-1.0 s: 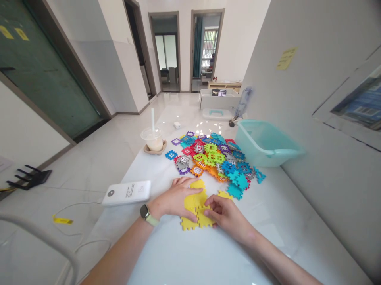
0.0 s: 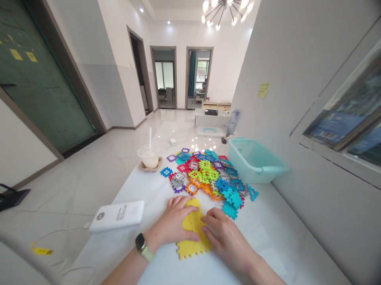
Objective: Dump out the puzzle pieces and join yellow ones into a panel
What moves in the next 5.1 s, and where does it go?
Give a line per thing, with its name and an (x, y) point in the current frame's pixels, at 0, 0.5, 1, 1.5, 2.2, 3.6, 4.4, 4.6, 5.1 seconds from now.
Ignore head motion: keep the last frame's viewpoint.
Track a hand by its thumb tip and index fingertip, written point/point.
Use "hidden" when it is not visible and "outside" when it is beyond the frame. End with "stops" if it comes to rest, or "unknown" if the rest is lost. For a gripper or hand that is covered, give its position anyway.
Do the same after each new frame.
yellow puzzle panel: (192, 230) (192, 235) (192, 239) (192, 236) (191, 252) (193, 252) (211, 220) stops
yellow puzzle piece: (218, 218) (219, 219) (217, 219) (216, 217) (214, 219) (209, 218) hidden hidden hidden
left hand: (199, 246)/(201, 211) (199, 253)/(202, 216) (202, 255)/(203, 219) (202, 256)/(203, 219) (204, 261)/(205, 217) (208, 255)/(207, 222) (209, 226)/(208, 223) (209, 226)/(208, 223) (207, 229)/(208, 221)
right hand: (207, 227)/(201, 228) (217, 225)/(212, 217) (215, 223)/(210, 215) (215, 223)/(210, 214) (219, 230)/(205, 215) (208, 232)/(205, 236) (175, 156)/(176, 154) (177, 158)/(178, 156) (179, 162)/(180, 160)

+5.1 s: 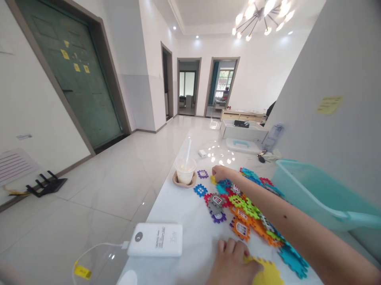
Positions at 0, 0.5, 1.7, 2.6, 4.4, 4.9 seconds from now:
yellow puzzle panel: (266, 273) (266, 274) (238, 282) outside outside outside
yellow puzzle piece: (213, 180) (213, 177) outside (262, 279) hidden hidden
left hand: (260, 283)/(258, 269) outside/(260, 269) (247, 270)/(250, 250) outside/(258, 263) outside/(262, 268) outside/(262, 269)
right hand: (212, 178)/(213, 175) (213, 175)/(214, 171) outside outside (249, 186)/(249, 184) (248, 188)/(240, 177)

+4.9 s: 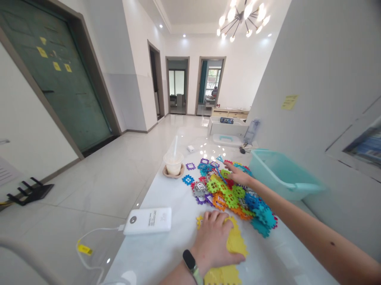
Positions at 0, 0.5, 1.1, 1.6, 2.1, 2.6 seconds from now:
yellow puzzle panel: (227, 252) (226, 251) (225, 253) (217, 245) (210, 240) (215, 240)
yellow puzzle piece: hidden hidden hidden (239, 173) (228, 250) (232, 256)
left hand: (249, 264)/(234, 232) (249, 266)/(234, 233) (248, 266)/(234, 232) (240, 254)/(229, 226) (217, 210)/(224, 209) (219, 212)/(224, 210)
right hand: (228, 174)/(222, 166) (215, 178)/(214, 172) (216, 179)/(218, 178) (235, 167)/(239, 171) (239, 270)/(223, 252) (240, 270)/(226, 257)

